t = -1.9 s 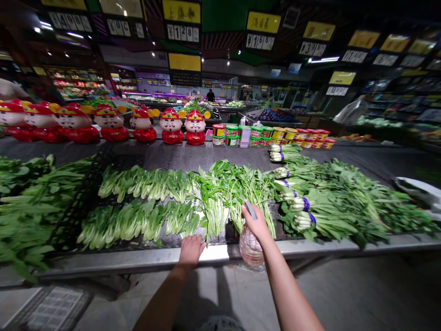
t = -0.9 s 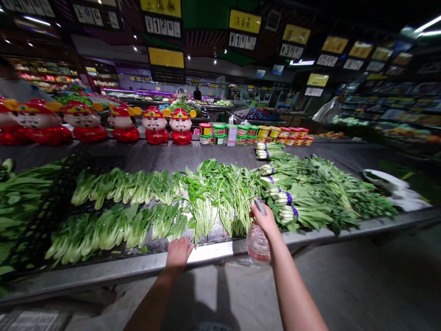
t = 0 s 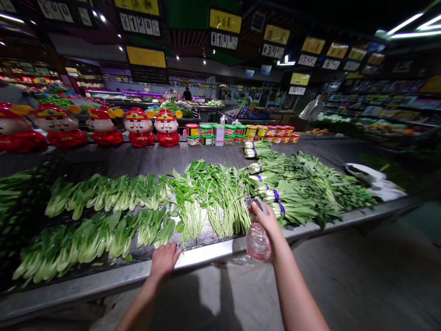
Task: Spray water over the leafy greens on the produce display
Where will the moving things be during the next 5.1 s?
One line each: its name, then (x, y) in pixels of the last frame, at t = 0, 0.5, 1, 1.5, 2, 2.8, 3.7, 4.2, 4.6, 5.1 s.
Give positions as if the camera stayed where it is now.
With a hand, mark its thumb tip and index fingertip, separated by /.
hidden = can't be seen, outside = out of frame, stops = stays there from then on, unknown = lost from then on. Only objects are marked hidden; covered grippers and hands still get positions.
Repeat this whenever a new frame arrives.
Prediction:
clear pink spray bottle: (258, 235) (263, 239) (269, 243) (273, 250) (273, 257) (277, 275) (274, 257) (277, 249) (278, 248) (279, 253)
right hand: (252, 202)/(251, 204) (257, 206)/(254, 211) (264, 211)/(260, 212) (267, 215)/(263, 214) (264, 220)/(261, 225) (263, 233)/(264, 241) (263, 223)/(261, 224) (265, 218)/(262, 221) (271, 214)/(265, 219) (272, 217)/(265, 218)

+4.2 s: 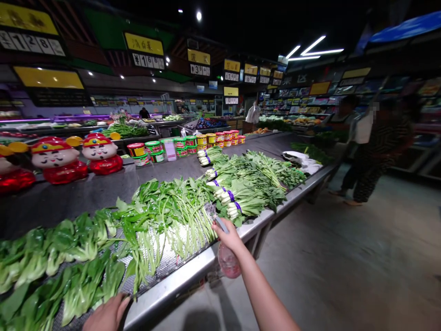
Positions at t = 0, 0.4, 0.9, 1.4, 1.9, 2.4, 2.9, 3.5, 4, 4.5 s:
clear pink spray bottle: (227, 253) (229, 251) (230, 256) (236, 271) (235, 278) (227, 276) (220, 250) (217, 238) (206, 240) (195, 251)
right hand: (213, 225)/(213, 228) (218, 219)/(216, 224) (218, 221)/(216, 224) (217, 234)/(220, 243) (215, 240)/(219, 249) (209, 240)/(211, 248) (209, 219)/(209, 223) (205, 207)/(206, 213) (193, 210)/(194, 215) (182, 218)/(184, 224)

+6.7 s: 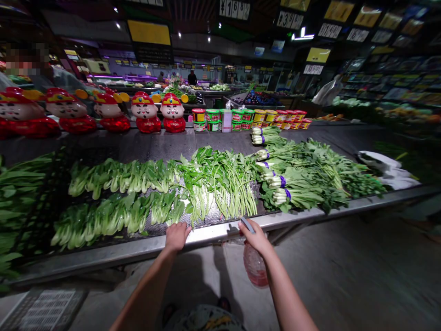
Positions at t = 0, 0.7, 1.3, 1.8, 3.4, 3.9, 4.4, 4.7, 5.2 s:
clear pink spray bottle: (254, 259) (244, 230) (243, 220) (235, 217) (220, 226) (224, 228) (229, 239) (234, 248) (229, 259)
left hand: (191, 227)/(186, 229) (181, 225)/(179, 214) (174, 227)/(171, 219) stops
right hand: (239, 222)/(239, 228) (237, 199)/(235, 198) (234, 188)/(232, 191) (227, 185)/(225, 191) (208, 194)/(209, 200) (213, 199)/(214, 200) (219, 204)/(218, 206) (226, 211)/(225, 215) (218, 220)/(219, 225)

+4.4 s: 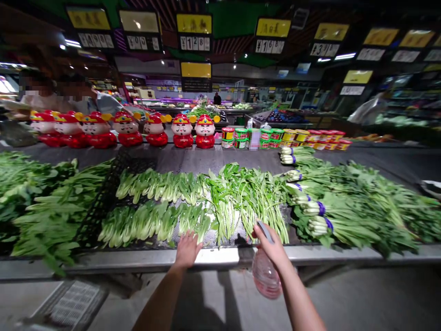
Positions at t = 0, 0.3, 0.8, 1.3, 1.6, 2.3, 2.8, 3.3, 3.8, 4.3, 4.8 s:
clear pink spray bottle: (267, 268) (272, 281) (269, 292) (264, 298) (258, 295) (242, 290) (237, 281) (234, 268) (227, 246) (222, 235) (222, 236)
left hand: (201, 243)/(198, 236) (201, 243)/(198, 236) (201, 243)/(198, 236) (201, 244)/(198, 237) (188, 244)/(186, 234) (183, 244)/(179, 236) stops
right hand: (255, 226)/(252, 228) (261, 234)/(259, 239) (255, 244)/(253, 249) (247, 249)/(245, 247) (239, 248)/(240, 244) (225, 247)/(225, 247) (222, 241)/(221, 238) (221, 228)/(221, 230) (216, 211)/(218, 219) (212, 204)/(214, 209) (211, 205)/(213, 210)

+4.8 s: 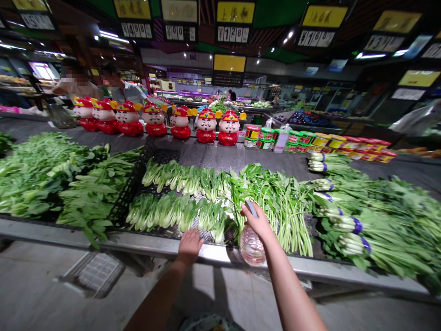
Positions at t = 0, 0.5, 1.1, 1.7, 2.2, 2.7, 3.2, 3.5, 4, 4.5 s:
clear pink spray bottle: (252, 239) (242, 244) (231, 241) (230, 255) (230, 274) (234, 285) (247, 297) (247, 295) (239, 292) (232, 280)
left hand: (202, 240)/(201, 232) (186, 231)/(186, 224) stops
right hand: (242, 205)/(242, 210) (231, 207)/(231, 214) (223, 205)/(221, 208) (222, 217)/(222, 217) (223, 232)/(223, 230) (226, 239)/(225, 239) (237, 246)/(236, 248) (238, 247)/(238, 248) (226, 246)/(227, 246) (223, 237)/(224, 237)

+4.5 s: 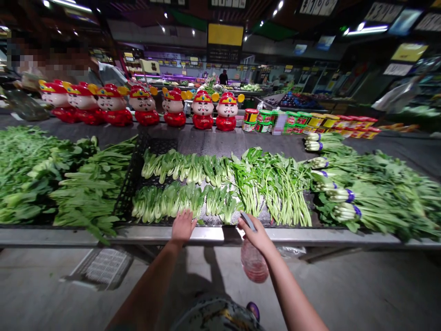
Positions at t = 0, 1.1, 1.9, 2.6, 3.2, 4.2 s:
clear pink spray bottle: (253, 254) (230, 221) (221, 219) (228, 233) (224, 254) (240, 256)
left hand: (196, 219)/(194, 213) (179, 219)/(179, 214) stops
right hand: (239, 218)/(238, 218) (220, 189)/(220, 195) (210, 189)/(210, 194) (219, 202)/(218, 201) (210, 219)/(209, 221) (225, 219)/(225, 226)

